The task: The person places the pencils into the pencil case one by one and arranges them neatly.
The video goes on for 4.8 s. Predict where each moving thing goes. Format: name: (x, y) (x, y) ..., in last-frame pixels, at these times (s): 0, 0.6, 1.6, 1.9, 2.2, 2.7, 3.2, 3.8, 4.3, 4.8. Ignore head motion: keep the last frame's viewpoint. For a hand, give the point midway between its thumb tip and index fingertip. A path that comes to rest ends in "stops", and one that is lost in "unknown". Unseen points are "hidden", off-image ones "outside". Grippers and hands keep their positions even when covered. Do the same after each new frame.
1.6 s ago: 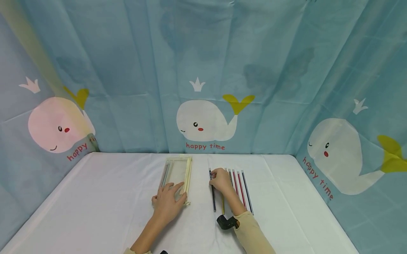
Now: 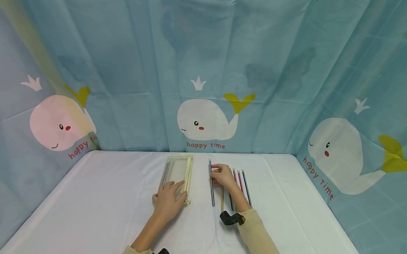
dark blue striped pencil: (212, 183) (209, 182) (201, 183) (198, 183) (195, 182) (191, 182) (188, 181) hidden hidden hidden
right hand: (206, 171) (204, 170) (196, 172) (193, 172) (191, 171) (186, 169) (184, 168) (182, 168) (187, 170) (198, 168)

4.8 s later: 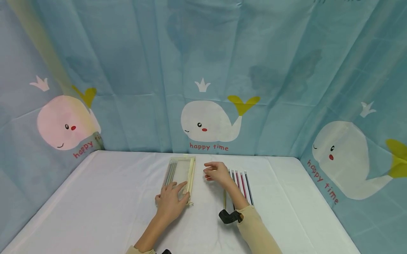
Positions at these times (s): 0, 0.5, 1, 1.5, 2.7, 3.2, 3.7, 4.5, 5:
yellow pencil: (225, 193) (225, 193) (225, 193) (223, 193) (221, 191) (221, 191) (219, 189) (215, 187) (212, 186)
right hand: (201, 169) (214, 170) (218, 175) (216, 179) (215, 181) (215, 179) (214, 177) (211, 173) (208, 173)

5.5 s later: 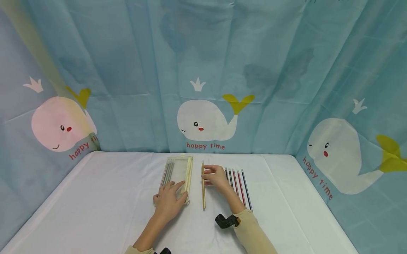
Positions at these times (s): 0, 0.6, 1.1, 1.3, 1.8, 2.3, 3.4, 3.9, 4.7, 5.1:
yellow pencil: (203, 186) (197, 185) (194, 183) (192, 183) (189, 183) hidden hidden hidden hidden hidden
right hand: (198, 173) (193, 173) (189, 171) (188, 170) (185, 170) (183, 169) (191, 170) (201, 169) (213, 169) (217, 169)

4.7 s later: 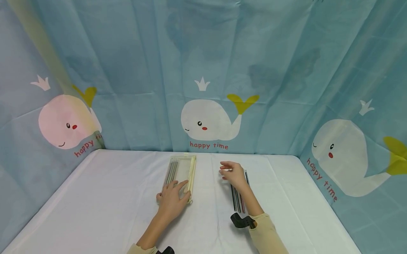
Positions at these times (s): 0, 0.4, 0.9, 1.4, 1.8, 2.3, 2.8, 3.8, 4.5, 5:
black striped pencil: (232, 190) (232, 190) (232, 190) (230, 190) (228, 189) (227, 189) (224, 189) (224, 188) stops
right hand: (217, 168) (221, 169) (224, 171) (223, 174) (221, 177) (218, 179) (217, 181) (218, 178) stops

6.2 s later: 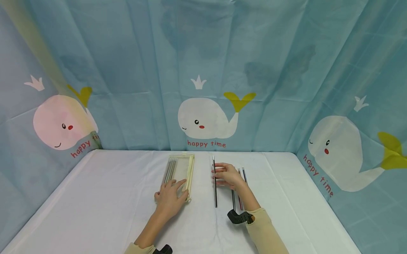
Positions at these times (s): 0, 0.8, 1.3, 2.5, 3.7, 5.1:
black striped pencil: (215, 182) (211, 182) (207, 183) (200, 183) (192, 181) (183, 178)
right hand: (210, 171) (206, 171) (203, 173) (195, 172) (187, 168) (184, 168)

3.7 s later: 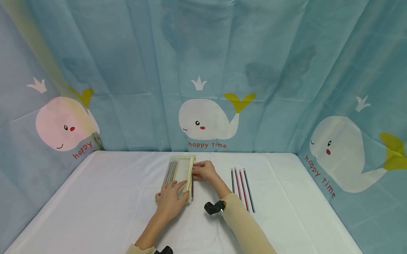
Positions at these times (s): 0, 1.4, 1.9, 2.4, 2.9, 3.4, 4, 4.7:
black striped pencil: (193, 182) (184, 179) hidden hidden hidden hidden hidden hidden
right hand: (188, 169) (184, 169) (191, 170) (201, 171) (213, 170) (222, 170) (226, 172) (222, 178)

